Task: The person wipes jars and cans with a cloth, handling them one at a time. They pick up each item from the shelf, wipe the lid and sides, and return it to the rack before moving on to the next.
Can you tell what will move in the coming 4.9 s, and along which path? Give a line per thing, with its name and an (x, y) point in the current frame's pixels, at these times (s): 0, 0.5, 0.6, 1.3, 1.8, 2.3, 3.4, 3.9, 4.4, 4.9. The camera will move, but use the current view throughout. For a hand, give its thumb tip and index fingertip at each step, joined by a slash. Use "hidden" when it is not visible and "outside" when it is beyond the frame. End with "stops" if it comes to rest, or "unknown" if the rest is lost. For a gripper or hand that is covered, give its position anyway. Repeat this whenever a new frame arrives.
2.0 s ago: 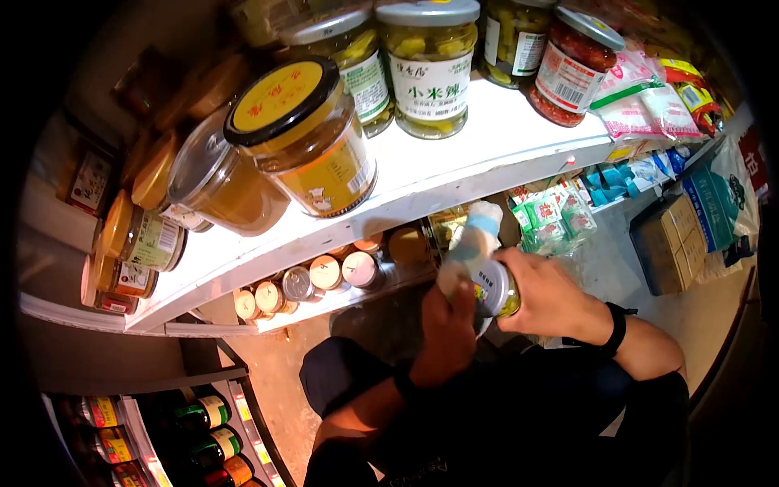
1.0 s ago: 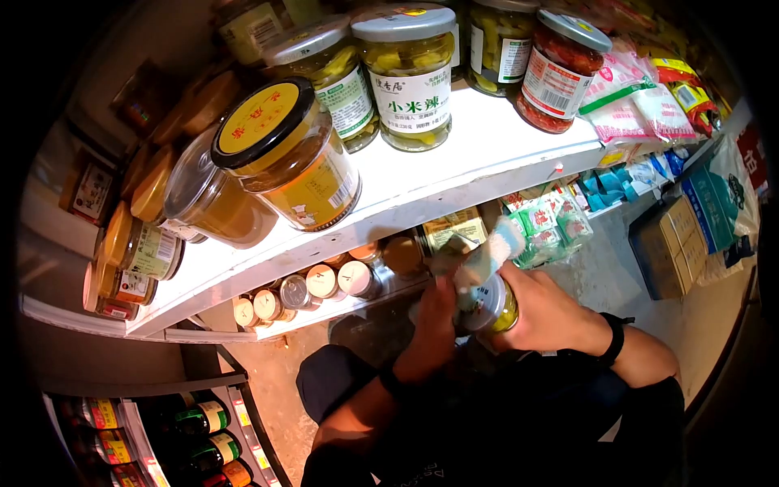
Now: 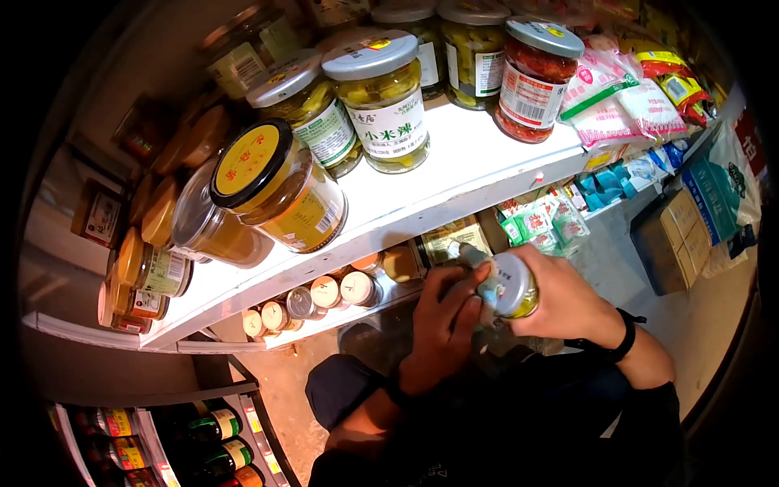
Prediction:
blue and white striped cloth: (483, 282) (482, 323) (480, 325) (491, 316) (492, 315) (494, 313) (491, 314) (490, 317) (463, 331) (463, 320)
jar of green pickled peppers with silver lid: (514, 287) (585, 120) (546, 96) (473, 84) (473, 85) (467, 88) (461, 86) stops
jar of red chopped chili with silver lid: (534, 82) (534, 82) (534, 82) (534, 82) (534, 82) hidden (535, 83) (549, 90) (500, 307) (469, 319)
left hand: (480, 297)/(481, 266) (481, 303)/(486, 283) (480, 303)/(485, 285) (487, 307)/(494, 291) (491, 308)/(496, 291) (494, 305)/(499, 289) (492, 304)/(496, 291) (490, 302)/(494, 292) (438, 265)/(474, 261) (454, 280)/(475, 275)
right hand: (508, 312)/(508, 255) (555, 169)/(587, 30) (523, 130)/outside (437, 104)/(447, 16) (467, 104)/(442, 9) (500, 97)/(420, 10) (540, 78)/(527, 9) (544, 97)/(547, 13) (496, 340)/(482, 273) (463, 348)/(429, 303)

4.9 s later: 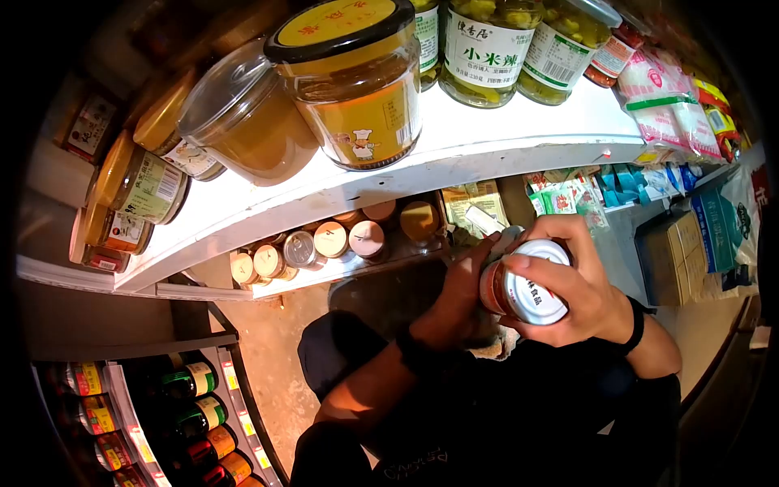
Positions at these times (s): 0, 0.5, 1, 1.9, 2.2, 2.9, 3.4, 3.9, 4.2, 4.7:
blue and white striped cloth: (499, 286) (486, 323) (490, 251) (535, 291) (529, 297) (526, 289) (520, 282) (521, 283) (524, 281) (531, 278)
jar of red chopped chili with silver lid: (526, 282) (515, 281) (528, 278) (718, 185) (684, 94) (627, 64) (624, 67) (622, 75) stops
jar of red chopped chili with silver lid: (613, 55) (613, 55) (613, 55) (613, 55) (613, 55) (613, 55) (613, 55) (613, 55) (620, 14) (642, 27)
left hand: (499, 241)/(516, 240) (514, 257)/(517, 244) (534, 277)/(525, 263) (543, 269)/(536, 276) (542, 272)/(531, 285) (538, 267)/(528, 276) (532, 258)/(523, 268) (533, 259)/(528, 265) (538, 257)/(527, 259) (538, 259)/(532, 259)
right hand: (515, 314)/(510, 255) (499, 313)/(511, 206) (526, 295)/(511, 200) (689, 202)/(724, 119) unknown

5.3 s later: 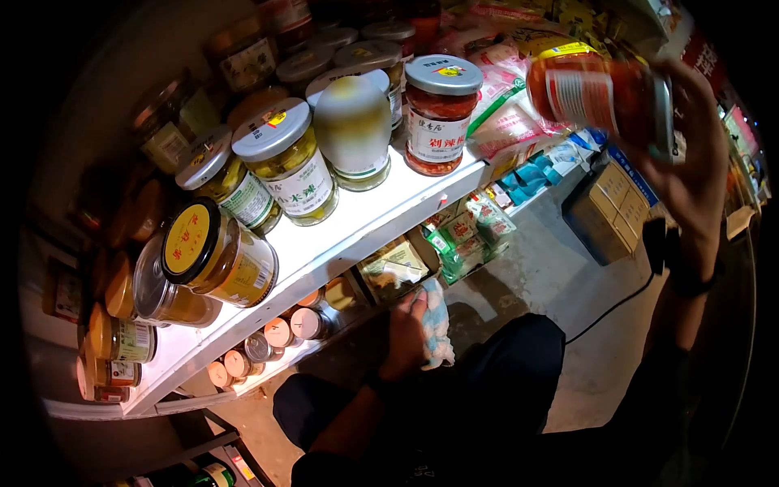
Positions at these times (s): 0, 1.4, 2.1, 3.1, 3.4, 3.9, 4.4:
blue and white striped cloth: (435, 323) (412, 368) (377, 320) (468, 322) (463, 326) stops
jar of red chopped chili with silver lid: (599, 100) (399, 317) (425, 318) (541, 32) (475, 16) (451, 27) (431, 29)
left hand: (422, 289)/(436, 293) (395, 300)/(413, 294) (427, 314)/(413, 301) (466, 306)/(464, 305) (462, 312)/(460, 310) stops
right hand: (623, 144)/(646, 57) (406, 335)/(383, 238) (445, 333)/(401, 260) (526, 43)/outside (472, 19)/outside (454, 32)/outside (433, 40)/outside

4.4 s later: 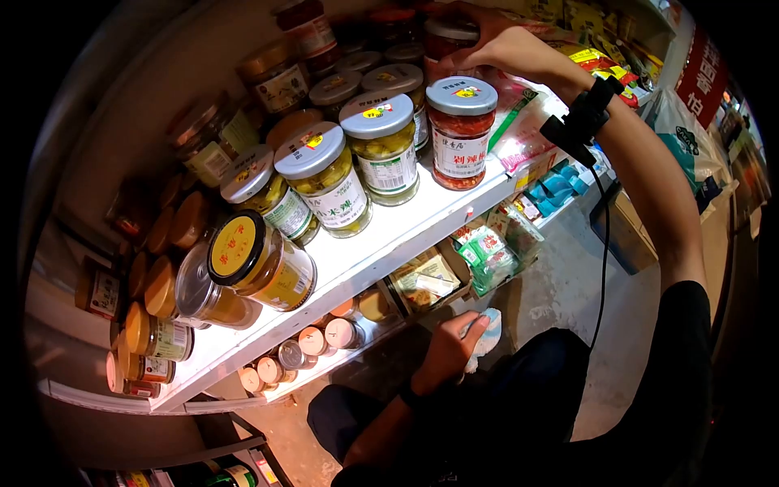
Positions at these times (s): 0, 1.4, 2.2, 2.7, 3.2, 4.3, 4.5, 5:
blue and white striped cloth: (487, 332) (485, 333) (484, 333) (482, 333) (481, 332) (471, 334) (472, 333) (477, 332)
right hand: (451, 62)/(434, 16) (451, 63)/(424, 29) (444, 75)/(429, 46) (449, 63)/(432, 33) (445, 54)/(453, 48) (431, 65)/(451, 61) (432, 67)/(454, 64) (438, 70)/(454, 57)

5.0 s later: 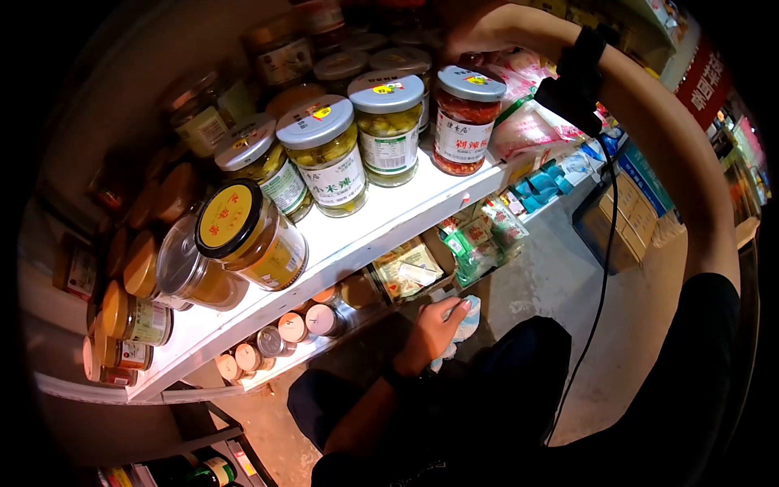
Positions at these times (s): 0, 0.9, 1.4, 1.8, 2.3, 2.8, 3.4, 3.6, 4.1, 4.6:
blue and white striped cloth: (465, 320) (462, 321) (464, 319) (463, 319) (462, 318) (464, 319) (476, 316) (476, 315) (477, 313) (482, 312)
pink and white bag with green stripe: (520, 95) (520, 95) (520, 95) (520, 95) (520, 95) (520, 95) (517, 95) (516, 96) (531, 81) (529, 90)
left hand: (467, 301)/(465, 304) (465, 301)/(461, 304) (466, 299)/(462, 300) (466, 298)/(463, 301) (462, 299)/(459, 299) (467, 299)/(462, 300) (477, 298)/(473, 300) (478, 297)/(473, 301) stops
right hand: (448, 57)/(463, 47) (441, 59)/(457, 69) (442, 65)/(469, 59) (449, 60)/(475, 55) (443, 62)/(455, 66) (460, 67)/(479, 65) (520, 57)/(531, 53) (516, 59)/(527, 59) (525, 32)/(524, 25) (551, 40)/(553, 40)

